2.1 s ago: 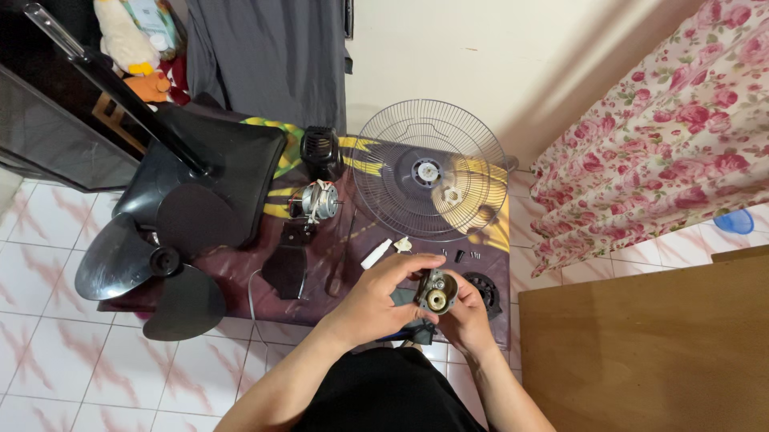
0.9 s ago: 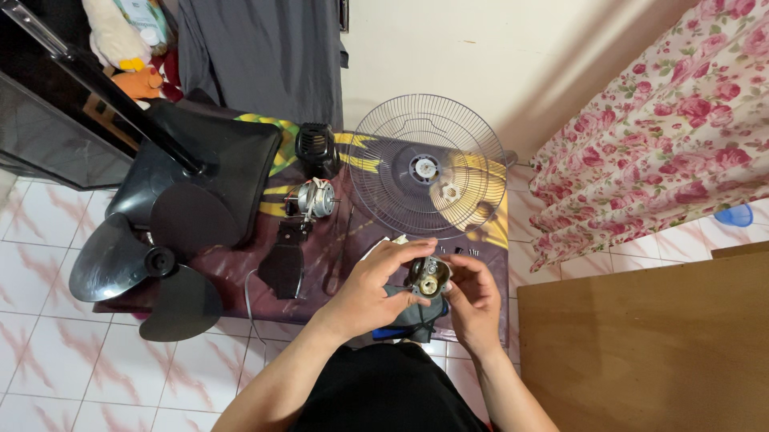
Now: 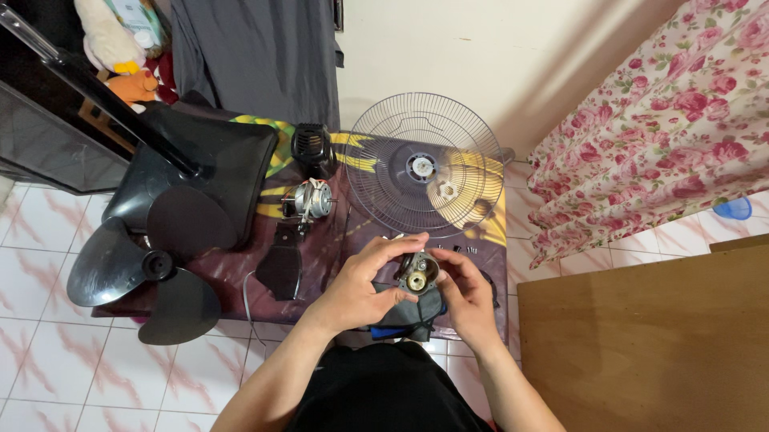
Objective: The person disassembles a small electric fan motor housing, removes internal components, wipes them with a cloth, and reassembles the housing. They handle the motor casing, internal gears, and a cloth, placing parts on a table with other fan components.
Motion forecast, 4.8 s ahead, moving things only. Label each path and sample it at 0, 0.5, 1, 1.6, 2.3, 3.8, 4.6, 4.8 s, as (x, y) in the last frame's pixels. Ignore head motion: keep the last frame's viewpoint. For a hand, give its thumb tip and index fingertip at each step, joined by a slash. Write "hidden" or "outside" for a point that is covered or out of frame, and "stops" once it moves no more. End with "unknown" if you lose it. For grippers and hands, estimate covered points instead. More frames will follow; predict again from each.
metal gearbox housing: (418, 274) (417, 275) (417, 276) (413, 263) (407, 264) (407, 254) stops
small cream gear: (416, 280) (417, 282) (415, 283) (415, 272) (412, 271) (417, 259) (455, 259) (455, 261)
left hand: (411, 300)/(420, 245) (412, 300)/(423, 245) (414, 300)/(422, 246) (410, 287)/(417, 236) (397, 285)/(414, 237) (407, 280)/(410, 227) (415, 279)/(409, 231) (416, 280)/(410, 231)
right hand: (438, 276)/(434, 255) (441, 276)/(429, 262) (439, 277)/(428, 266) (423, 287)/(430, 267) (414, 283)/(420, 266) (427, 270)/(430, 266) (472, 260)/(462, 263) (471, 264)/(464, 266)

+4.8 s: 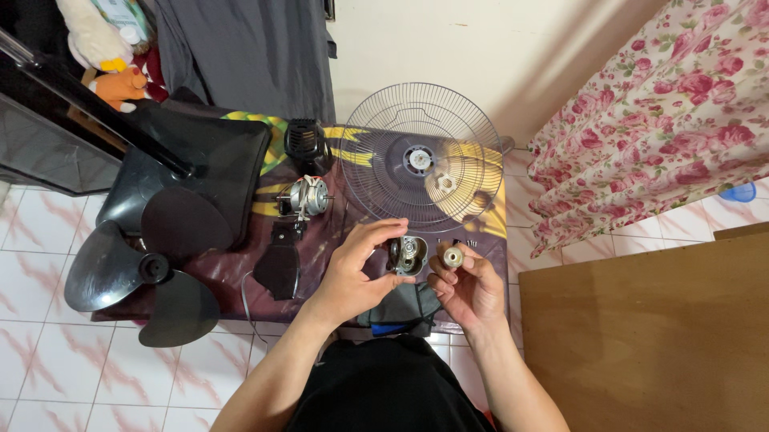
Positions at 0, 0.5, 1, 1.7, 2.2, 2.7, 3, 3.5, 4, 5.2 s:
metal gearbox housing: (407, 254) (402, 257) (387, 257) (359, 261) (333, 267) (338, 271) (358, 274) (392, 273) (403, 270) (400, 264)
small cream gear: (452, 257) (446, 261) (432, 263) (409, 268) (391, 270) (398, 267) (433, 270) (442, 286) hidden hidden
left hand: (412, 280)/(404, 230) (406, 283)/(396, 230) (393, 281)/(381, 232) (365, 284)/(353, 239) (339, 286)/(326, 250) (342, 291)/(333, 252) (362, 292)/(356, 254) (395, 290)/(388, 256) (404, 290)/(400, 252) (399, 292)/(405, 241)
right hand: (468, 260)/(461, 262) (462, 263)/(457, 268) (447, 265)/(441, 269) (415, 271)/(412, 272) (389, 269)/(395, 273) (396, 265)/(401, 269) (432, 271)/(437, 272) (440, 287)/(445, 288) (424, 307)/(425, 303) (417, 280)/(405, 264)

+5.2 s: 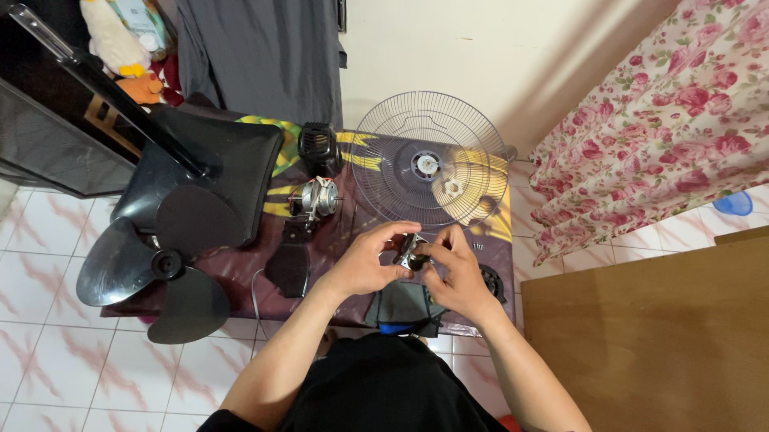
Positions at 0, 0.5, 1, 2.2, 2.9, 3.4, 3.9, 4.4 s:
left hand: (412, 279)/(419, 230) (411, 274)/(417, 229) (413, 274)/(416, 233) (408, 273)/(393, 233) (408, 274)/(393, 231) (410, 278)/(396, 237) (407, 279)/(395, 230) (406, 282)/(398, 238)
right hand: (429, 268)/(419, 252) (429, 271)/(420, 258) (429, 274)/(420, 258) (400, 303)/(398, 289) (391, 305)/(394, 298) (395, 300)/(400, 298) (411, 293)/(407, 289) (425, 283)/(426, 288)

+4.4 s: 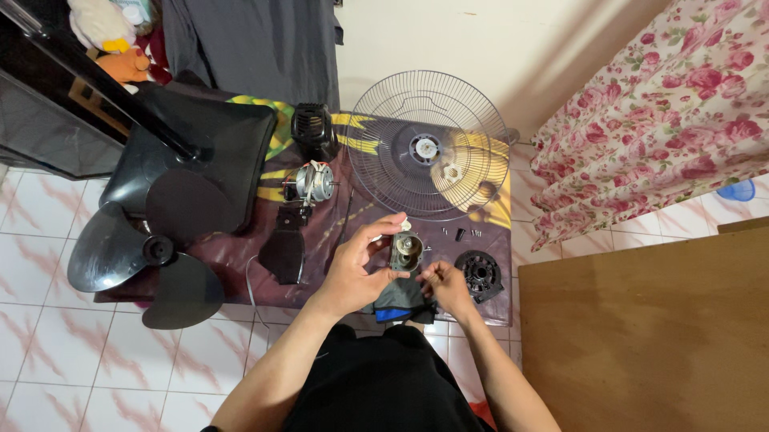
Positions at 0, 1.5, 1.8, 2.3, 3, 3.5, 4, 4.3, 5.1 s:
metal gearbox housing: (406, 252) (341, 229) (342, 221) (372, 230) (396, 239) stops
cream gearbox cover with shaft: (405, 223) (392, 216) (393, 228) (411, 219) (408, 238) (405, 244) (404, 237) (405, 234) (406, 226)
left hand: (406, 275)/(398, 230) (346, 247)/(333, 217) (342, 233)/(336, 207) (377, 252)/(366, 215) (399, 258)/(388, 217) (402, 259)/(390, 215) (403, 255)/(389, 212) (399, 253)/(390, 220) (396, 252)/(387, 218)
right hand: (425, 270)/(426, 275) (392, 224)/(409, 227) (402, 228)/(412, 228) (431, 226)/(426, 213) (424, 245)/(422, 221) (425, 243)/(423, 227) (427, 236)/(425, 233) stops

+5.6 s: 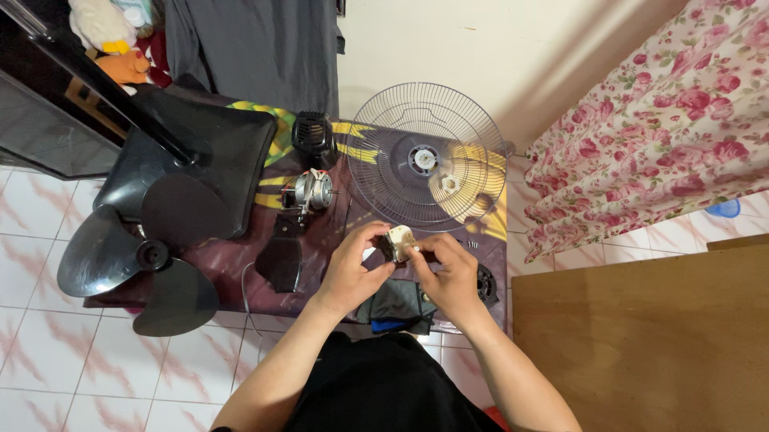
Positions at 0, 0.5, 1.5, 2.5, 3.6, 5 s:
cream gearbox cover with shaft: (401, 241) (400, 239) (404, 239) (449, 241) (455, 242) (448, 243)
right hand: (410, 250)/(415, 245) (408, 243)/(410, 234) (408, 247)/(406, 238) (453, 247)/(454, 234) (461, 245)/(459, 233) (462, 249)/(461, 240)

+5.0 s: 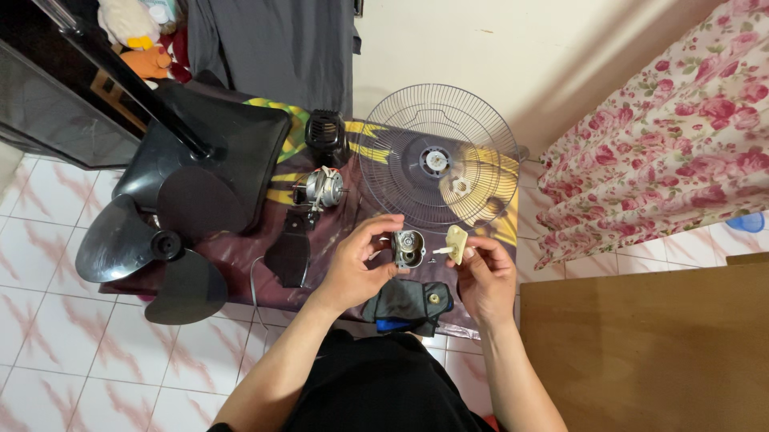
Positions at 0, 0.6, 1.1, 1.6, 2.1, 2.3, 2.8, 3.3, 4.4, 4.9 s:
metal gearbox housing: (408, 248) (406, 246) (406, 247) (396, 253) (398, 258) (401, 261) (409, 260) (415, 256) (431, 254) (427, 255)
small cream gear: (434, 298) (434, 298) (434, 298) (434, 298) (434, 298) (434, 298) (434, 298) (432, 296) (464, 257) (459, 259)
cream gearbox cover with shaft: (455, 245) (453, 251) (453, 259) (452, 256) (449, 259) (445, 255) (433, 235) (433, 235) hidden hidden
left hand: (405, 269)/(401, 228) (404, 269)/(400, 221) (400, 267)/(396, 224) (399, 273)/(388, 238) (403, 277)/(390, 246) (405, 279)/(392, 250) (410, 274)/(402, 245) (411, 269)/(409, 238) (426, 274)/(420, 232) (421, 275)/(418, 236)
right hand: (470, 252)/(469, 242) (464, 260)/(467, 250) (464, 265)/(467, 257) (463, 257)/(464, 253) (457, 270)/(458, 266) (452, 269)/(453, 266) (446, 278)/(446, 264) (429, 301)/(430, 287) (484, 263)/(468, 248) (471, 267)/(468, 248)

